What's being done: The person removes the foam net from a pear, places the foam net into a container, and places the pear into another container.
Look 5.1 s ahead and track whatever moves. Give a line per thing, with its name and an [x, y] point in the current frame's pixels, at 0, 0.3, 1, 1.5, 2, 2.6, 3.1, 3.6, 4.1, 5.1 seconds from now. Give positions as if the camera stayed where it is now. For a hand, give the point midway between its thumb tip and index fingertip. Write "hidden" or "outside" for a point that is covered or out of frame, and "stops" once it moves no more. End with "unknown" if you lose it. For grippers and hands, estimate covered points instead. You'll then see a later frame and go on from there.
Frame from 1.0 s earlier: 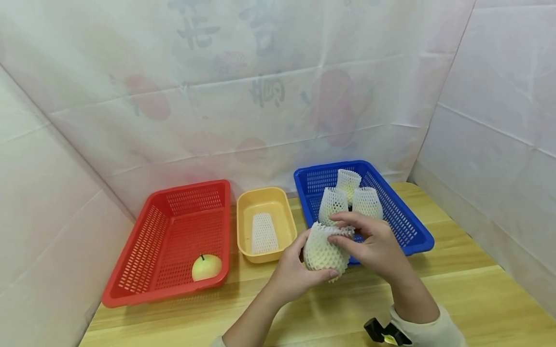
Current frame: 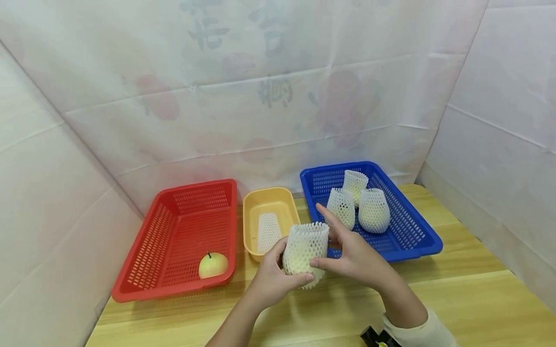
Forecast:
yellow pear: [303, 262] [294, 264] [282, 276] [285, 289] stops
white foam net: [306, 254] [296, 256] [283, 269] [286, 282] stops
left hand: [312, 258] [301, 261] [291, 274] [295, 292] [289, 282] [287, 276] [292, 279] [291, 278] [288, 273] [288, 273]
right hand: [318, 236] [306, 241] [285, 273] [285, 285] [289, 287] [287, 280] [288, 274] [288, 275] stops

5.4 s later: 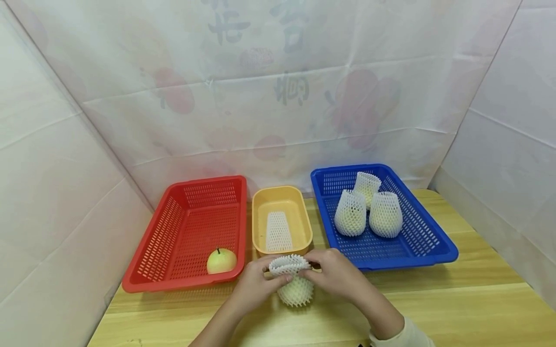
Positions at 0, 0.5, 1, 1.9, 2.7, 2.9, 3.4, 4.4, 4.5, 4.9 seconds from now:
white foam net: [293, 279] [292, 277] [292, 276] [289, 273] [289, 265] [289, 258] [291, 255] [292, 254] [291, 257] [291, 265]
left hand: [297, 273] [296, 273] [297, 274] [295, 273] [295, 272] [295, 272] [293, 268] [288, 264] [285, 262] [284, 263]
right hand: [301, 275] [302, 277] [303, 275] [302, 280] [303, 271] [304, 265] [305, 261] [307, 257] [306, 262] [305, 261]

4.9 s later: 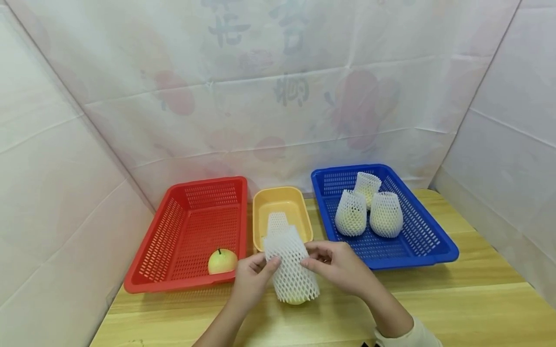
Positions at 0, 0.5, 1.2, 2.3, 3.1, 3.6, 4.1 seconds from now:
yellow pear: [295, 293] [295, 293] [289, 293] [270, 304] stops
white foam net: [291, 265] [298, 248] [288, 214] [276, 200] [288, 213] [282, 215] [282, 222]
left hand: [284, 263] [300, 272] [303, 282] [288, 292] stops
right hand: [305, 261] [312, 239] [303, 204] [294, 198] [296, 204] [291, 218] [283, 223]

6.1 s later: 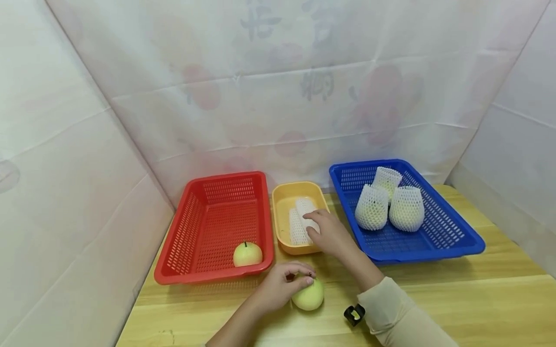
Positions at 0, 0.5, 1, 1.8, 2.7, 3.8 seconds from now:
yellow pear: [308, 294] [309, 293] [308, 292] [307, 271] [293, 249] [252, 232]
left hand: [319, 283] [317, 281] [316, 289] [314, 267] [296, 246] [256, 226]
right hand: [309, 224] [303, 277] [312, 283] [305, 264] [295, 251] [254, 236]

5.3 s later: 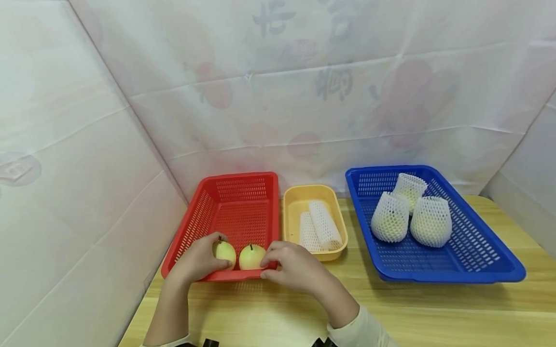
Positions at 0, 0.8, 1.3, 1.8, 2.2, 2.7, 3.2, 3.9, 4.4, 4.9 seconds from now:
pear in white foam net: [390, 218] [390, 218] [390, 218] [390, 218] [390, 218] [390, 218] [390, 221] [390, 224] [406, 217] [404, 257]
left hand: [232, 256] [233, 258] [233, 258] [232, 258] [235, 256] [247, 243] [317, 266] [394, 286] [395, 283] [376, 262]
right hand: [262, 277] [262, 277] [276, 265] [338, 238] [385, 209] [391, 205] [392, 206] [394, 211] [411, 201] [403, 241]

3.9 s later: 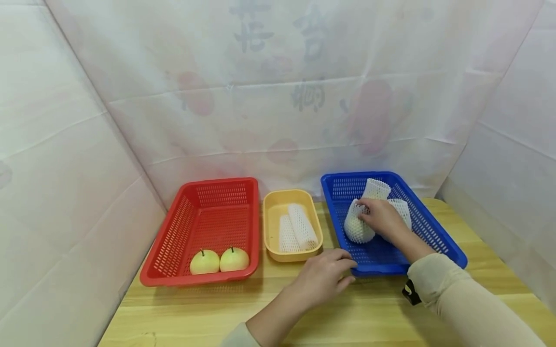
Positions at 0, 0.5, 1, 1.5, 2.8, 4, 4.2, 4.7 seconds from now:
pear in white foam net: [359, 222] [369, 213] [364, 242] [340, 266] [310, 264] [306, 275] [301, 277] [300, 277]
left hand: [362, 277] [363, 274] [347, 255] [344, 269] [314, 274] [313, 283] [310, 284] [305, 281]
right hand: [363, 211] [376, 202] [368, 234] [339, 258] [314, 257] [312, 279] [305, 276] [304, 266]

